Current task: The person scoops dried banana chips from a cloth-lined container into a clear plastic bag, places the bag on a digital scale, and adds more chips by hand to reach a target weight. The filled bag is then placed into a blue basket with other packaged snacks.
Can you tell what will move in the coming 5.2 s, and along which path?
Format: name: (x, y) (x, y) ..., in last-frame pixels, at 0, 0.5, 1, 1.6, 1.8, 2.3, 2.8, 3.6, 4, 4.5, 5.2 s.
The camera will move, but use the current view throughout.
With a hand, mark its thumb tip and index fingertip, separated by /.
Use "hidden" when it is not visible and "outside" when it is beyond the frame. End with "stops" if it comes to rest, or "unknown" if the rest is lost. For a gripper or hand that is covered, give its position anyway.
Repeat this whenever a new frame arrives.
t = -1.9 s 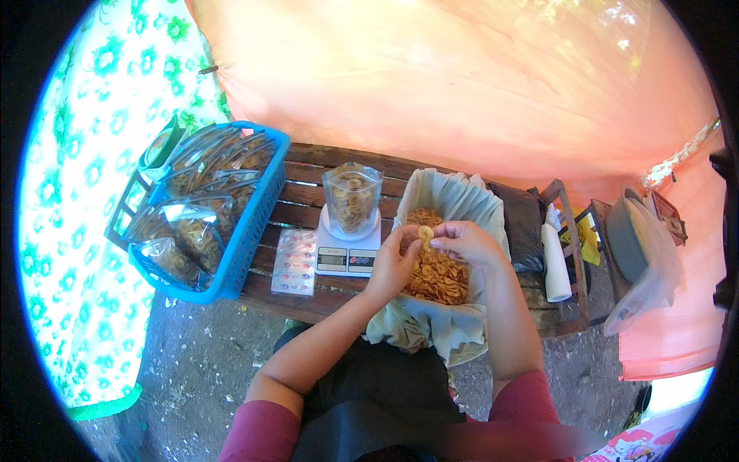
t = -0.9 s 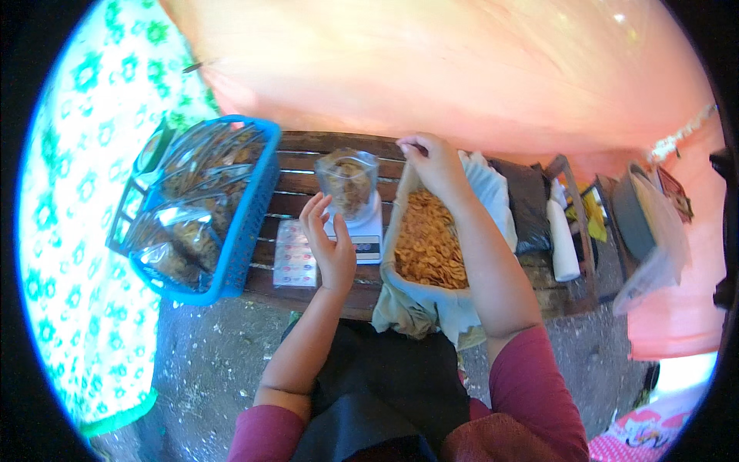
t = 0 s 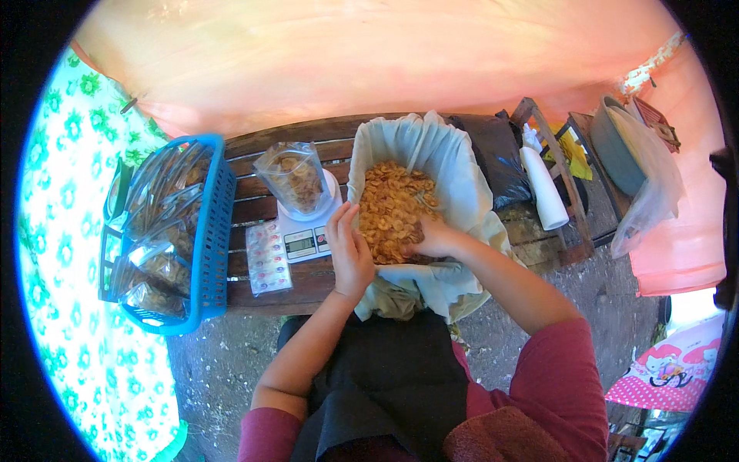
left hand: (354, 234)/(355, 206) (352, 233)/(353, 206) (352, 234)/(355, 207) (353, 234)/(356, 207) (354, 233)/(356, 207) (360, 231)/(356, 206) (359, 231)/(357, 206) (254, 205)/(237, 191) (257, 193)/(242, 179) (257, 200)/(240, 188) (254, 208)/(238, 195)
right hand: (399, 253)/(421, 220) (404, 182)/(401, 180) (398, 210)/(402, 205) (378, 193)/(381, 181) (380, 192)/(385, 187) (298, 137)/(303, 127) (384, 178)/(386, 168) (368, 164)/(374, 159) (305, 136)/(306, 127) (373, 218)/(375, 208) (376, 235)/(376, 224)

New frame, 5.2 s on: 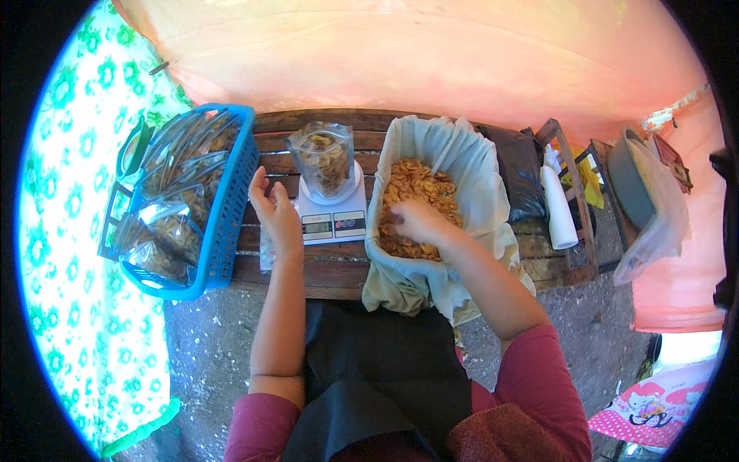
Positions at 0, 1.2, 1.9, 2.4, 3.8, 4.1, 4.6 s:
left hand: (277, 184)/(263, 169) (281, 186)/(269, 171) (273, 186)/(263, 171) (271, 188)/(260, 172) (409, 218)/(415, 204) (410, 219)/(415, 205) (390, 210)/(397, 198)
right hand: (392, 229)/(393, 218) (422, 227)/(450, 222) (415, 195)/(417, 181) (431, 192)/(426, 189) (418, 228)/(417, 215) (416, 232)/(415, 216) (439, 192)/(438, 185)

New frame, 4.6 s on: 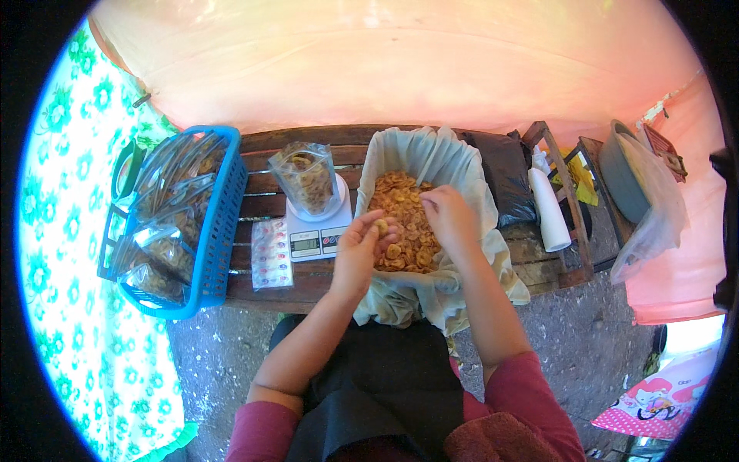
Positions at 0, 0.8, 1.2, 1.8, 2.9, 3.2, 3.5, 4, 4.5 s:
round banana chip: (381, 226) (393, 204) (358, 178) hidden hidden hidden hidden hidden hidden
clump of banana chips: hidden hidden hidden hidden hidden (424, 249) (394, 203) (389, 212) (392, 218)
left hand: (375, 224)/(381, 212) (386, 212)/(385, 201) (346, 189)/(346, 171) (271, 148)/(275, 136) (263, 193)/(263, 181) (256, 197)/(254, 184) (383, 221)/(377, 196) (379, 220)/(382, 205) (379, 226)/(380, 213)
right hand: (424, 203)/(423, 196) (394, 200)/(397, 199) (363, 176)/(365, 171) (343, 142)/(344, 135) (428, 265)/(430, 254) (422, 251)/(422, 241) (405, 202)/(397, 192) (392, 219)/(385, 200) (403, 220)/(396, 200)

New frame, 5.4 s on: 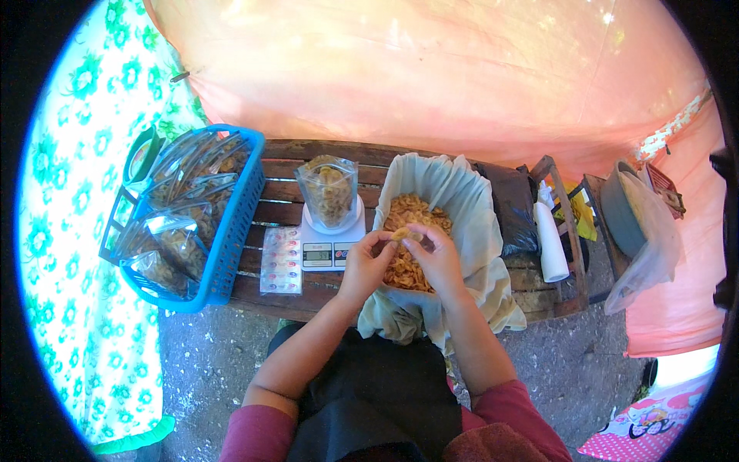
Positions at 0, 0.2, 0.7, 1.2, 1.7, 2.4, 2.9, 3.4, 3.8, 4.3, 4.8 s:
clump of banana chips: (403, 234) (398, 235) (399, 236) (401, 237) (355, 137) hidden hidden hidden hidden hidden hidden
clump of banana chips: hidden hidden hidden hidden hidden hidden hidden (419, 236) (413, 225) (413, 220) (417, 169)
left hand: (396, 243)/(395, 239) (393, 243)/(393, 241) (399, 251)/(398, 242) (396, 244)/(396, 246) (318, 157)/(317, 158) (294, 172)/(296, 161) (276, 197)/(277, 186) (298, 210)/(301, 198) (403, 234)/(402, 217) (410, 226)/(408, 222) (405, 238)/(408, 223)
right hand: (405, 242)/(411, 223) (407, 249)/(409, 223) (407, 255)/(405, 232) (409, 240)/(409, 229) (362, 142)/(360, 132) (347, 150)/(343, 136) (401, 290)/(429, 257) (421, 238)/(419, 223) (422, 229)/(417, 213) (425, 219)/(419, 213) (424, 172)/(425, 165)

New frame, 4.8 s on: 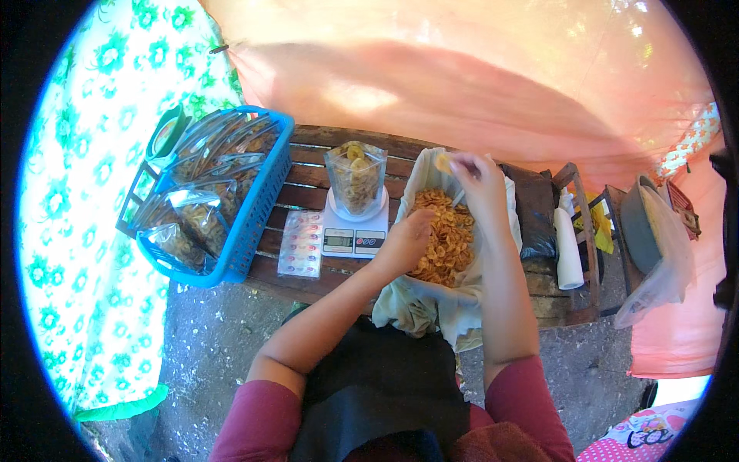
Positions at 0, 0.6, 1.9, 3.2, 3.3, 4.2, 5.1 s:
left hand: (427, 231)/(431, 217) (293, 169)/(295, 159) (317, 199)/(321, 189) (313, 203)/(308, 186) (304, 203)/(301, 187) (302, 200)/(298, 186) (298, 196)/(296, 182)
right hand: (451, 166)/(452, 160) (413, 153)/(411, 149) (415, 228)/(418, 216) (426, 215)/(426, 206) (428, 208)/(429, 204) (410, 163)/(410, 160) (449, 234)/(446, 217)

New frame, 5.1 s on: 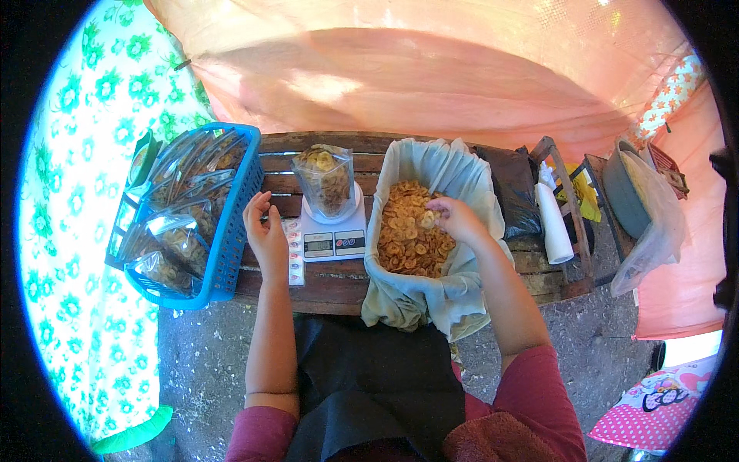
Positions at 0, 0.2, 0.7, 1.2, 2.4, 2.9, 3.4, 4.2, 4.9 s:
clear plastic bag of banana chips: (326, 181) (326, 181) (326, 181) (326, 181) (326, 181) (326, 181) (328, 180) (329, 265) (339, 266)
round banana chip: hidden hidden hidden (376, 158) (322, 160) (326, 161) hidden hidden hidden
left hand: (272, 206)/(268, 193) (274, 207)/(270, 194) (266, 209)/(262, 196) (283, 198)/(276, 183) (287, 184)/(283, 167) (281, 177)/(276, 165) (303, 178)/(300, 172) (336, 286)/(319, 251) (348, 290)/(337, 256)
right hand: (429, 224)/(424, 206) (419, 236)/(418, 225) (424, 245)/(428, 235) (379, 166)/(381, 158) (335, 160)/(322, 149) (392, 154)/(394, 138) (358, 173)/(356, 159) (354, 275)/(354, 263) (366, 269)/(368, 258)

